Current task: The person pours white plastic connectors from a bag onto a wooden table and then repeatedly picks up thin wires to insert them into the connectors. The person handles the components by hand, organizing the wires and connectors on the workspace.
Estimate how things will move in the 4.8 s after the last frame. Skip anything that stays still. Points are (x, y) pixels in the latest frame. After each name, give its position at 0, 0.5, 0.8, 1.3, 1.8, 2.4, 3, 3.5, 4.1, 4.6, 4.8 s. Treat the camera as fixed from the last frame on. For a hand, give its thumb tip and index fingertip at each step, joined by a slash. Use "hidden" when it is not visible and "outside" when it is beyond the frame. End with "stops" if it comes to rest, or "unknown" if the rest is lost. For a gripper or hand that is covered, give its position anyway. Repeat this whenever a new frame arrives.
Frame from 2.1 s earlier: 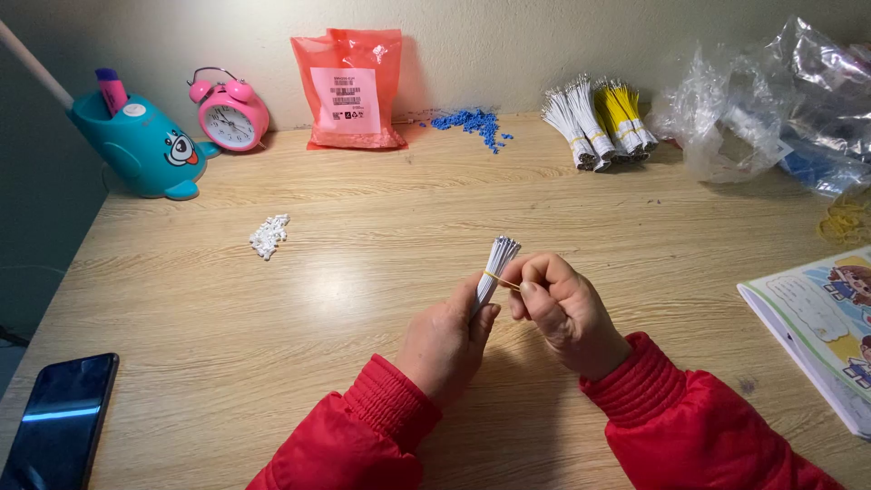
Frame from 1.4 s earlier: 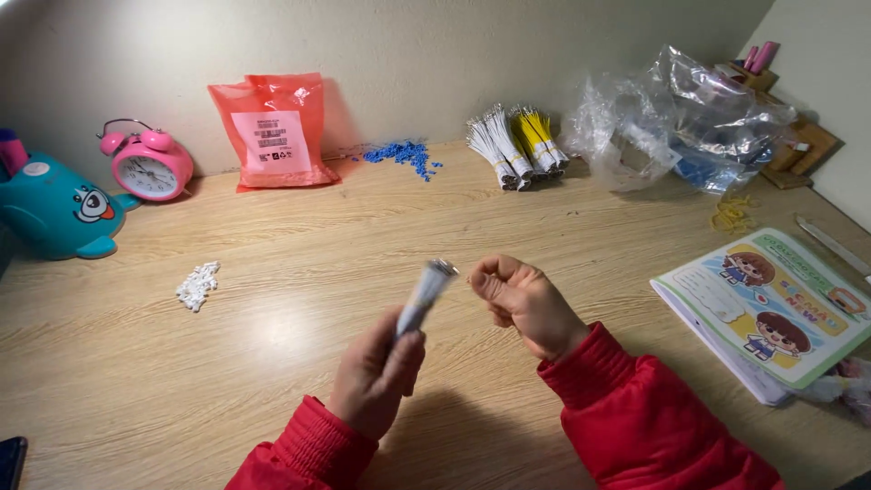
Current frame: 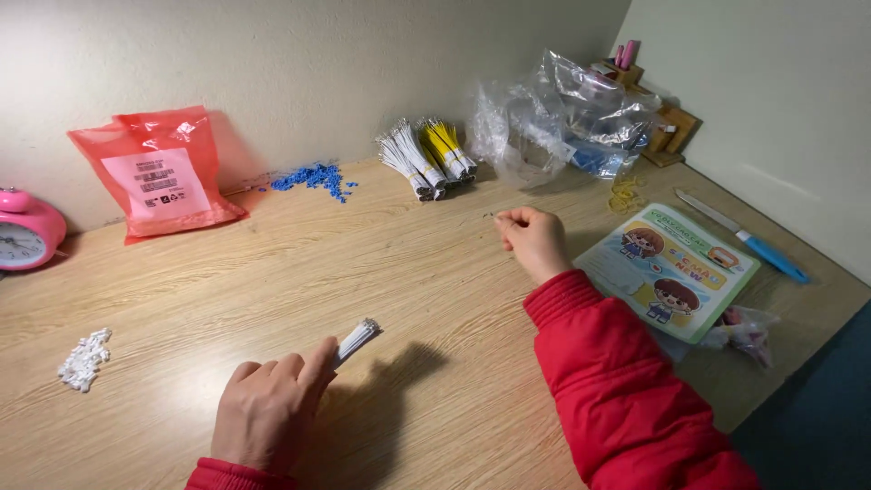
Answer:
bundle of white wires: (344, 348) (355, 353) (364, 357) (336, 406) (324, 416) (331, 415) (357, 396) stops
few white wires: hidden hidden hidden hidden hidden hidden (315, 359) (301, 296) (300, 314) (322, 301) (317, 304)
left hand: (330, 370)/(328, 348) (322, 370)/(339, 346) (330, 369)/(348, 348) (358, 445)/(302, 361) (41, 389)/(36, 368) (114, 334)/(120, 342) (183, 331)/(186, 319) (288, 320)/(290, 304) (294, 319)/(297, 318) (269, 316)/(275, 318) (269, 316)/(279, 313)
right hand: (497, 221)/(497, 225) (597, 206)/(600, 184) (486, 229)/(489, 215) (334, 379)/(328, 379) (320, 397)/(323, 396) (329, 396)/(332, 394) (329, 353)/(325, 364) (315, 299)/(315, 304) (302, 320)/(302, 321) stops

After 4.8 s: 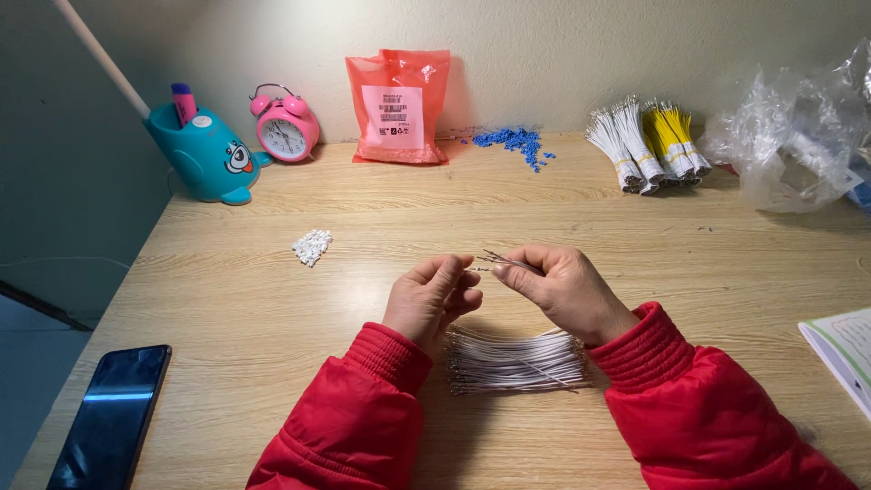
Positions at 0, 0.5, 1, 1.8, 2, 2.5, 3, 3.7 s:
few white wires: (513, 263) (511, 265) (507, 268) (512, 265) (514, 265) (493, 303) (493, 314) (489, 301)
small pile of tiny white connectors: (312, 246) (312, 246) (312, 246) (312, 246) (312, 246) (318, 238) (324, 230) hidden
left hand: (460, 258)/(466, 258) (456, 256)/(464, 257) (456, 255)/(462, 259) (458, 262)/(462, 261) (461, 260)/(461, 260) (330, 236)/(325, 233) (356, 220)/(301, 198) (352, 157)/(347, 169)
right hand: (497, 271)/(492, 274) (497, 273)/(493, 280) (495, 278)/(490, 284) (501, 277)/(497, 281) (501, 278)/(495, 280) (490, 310)/(487, 314) (486, 319)/(495, 322) (487, 302)/(492, 306)

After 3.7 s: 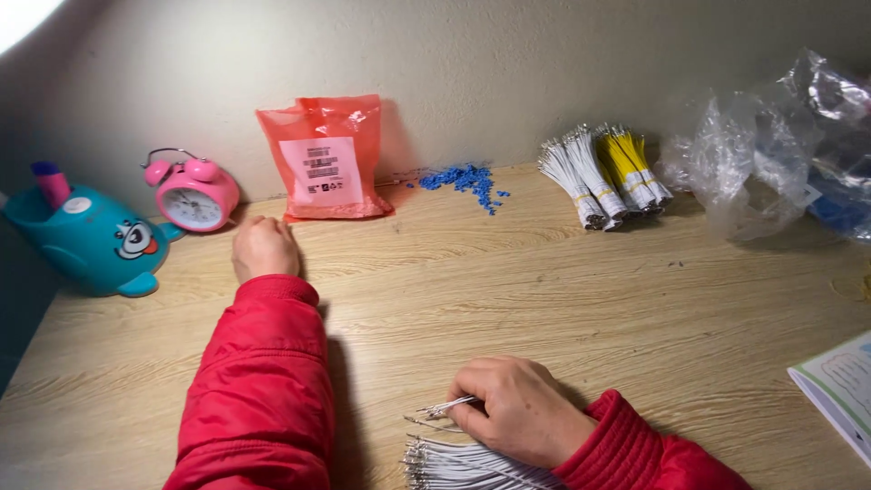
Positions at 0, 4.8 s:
few white wires: (455, 404) outside

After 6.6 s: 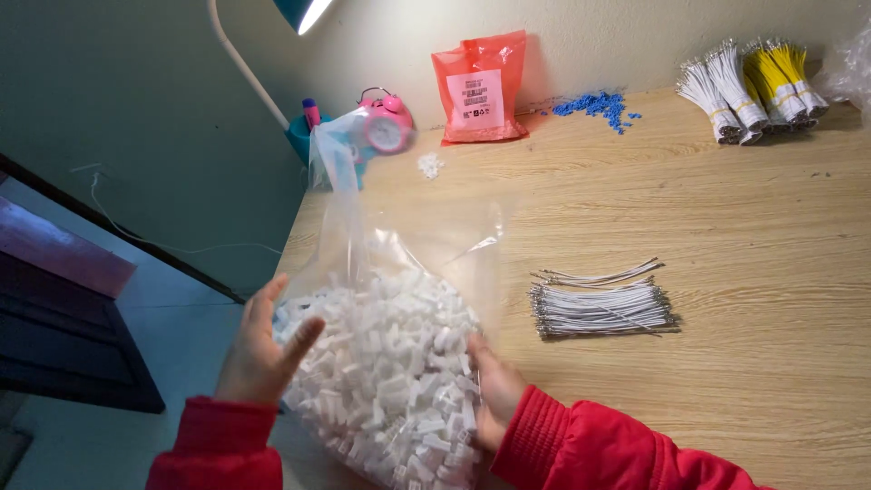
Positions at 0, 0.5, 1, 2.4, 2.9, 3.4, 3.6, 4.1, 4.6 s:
clear bag of white connectors: (385, 351) (373, 351) (363, 350) (372, 343) (369, 350) (362, 353) (362, 353) (430, 332) (424, 335)
right hand: (462, 341)/(430, 350) (460, 141)/(438, 134) (398, 348)/(358, 344) (427, 253)/(400, 251) (419, 256)/(419, 253) (486, 203)/(483, 199) (496, 260)/(510, 210) (481, 271)/(509, 235) (479, 252)/(473, 240)

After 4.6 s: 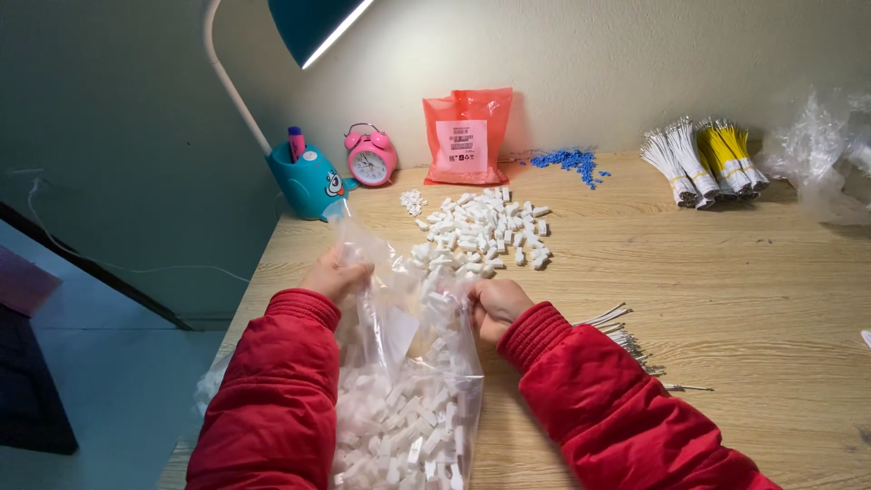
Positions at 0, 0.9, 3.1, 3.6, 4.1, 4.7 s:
clear bag of white connectors: (406, 381) (383, 392) hidden hidden hidden hidden
heap of large white connectors: (483, 231) (483, 231) (483, 231) (483, 231) (475, 236) (463, 240)
left hand: (373, 271)/(371, 261) (326, 231)/(322, 206) unknown
right hand: (465, 296)/(458, 282) (458, 280)/(480, 239) outside/(586, 488) (615, 425)/(598, 399) (519, 235)/(520, 195) (491, 219)/(484, 200)

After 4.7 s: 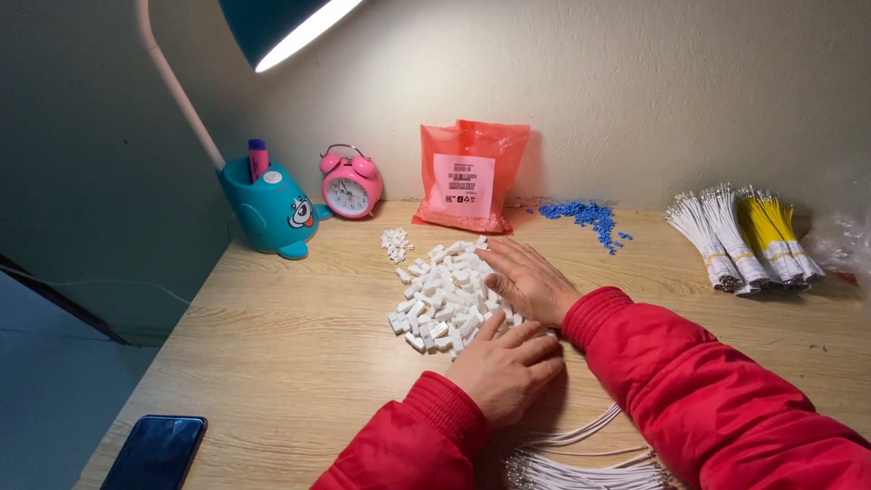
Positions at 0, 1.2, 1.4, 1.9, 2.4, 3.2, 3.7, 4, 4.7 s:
bundle of white wires: (588, 474) (588, 474) (588, 474) (588, 474) outside outside stops
few white wires: (578, 434) (578, 434) (578, 434) (537, 450) (555, 484) (568, 404) (544, 375) (546, 374) (566, 371)
heap of large white connectors: (449, 295) (401, 326) (390, 339) (406, 371) stops
left hand: (547, 383)/(562, 364) (419, 402)/(429, 392) (411, 397)/(423, 383) (460, 435)/(472, 413) outside (532, 428)/(531, 395) (522, 382)/(524, 367) (533, 388)/(529, 362) (510, 379)/(512, 373)
right hand: (487, 281)/(478, 252) (427, 276)/(419, 251) (425, 305)/(413, 281) (543, 461)/(547, 445) outside (605, 420)/(594, 424) (577, 389)/(566, 393) (569, 388)/(561, 390) (562, 388)/(555, 384)

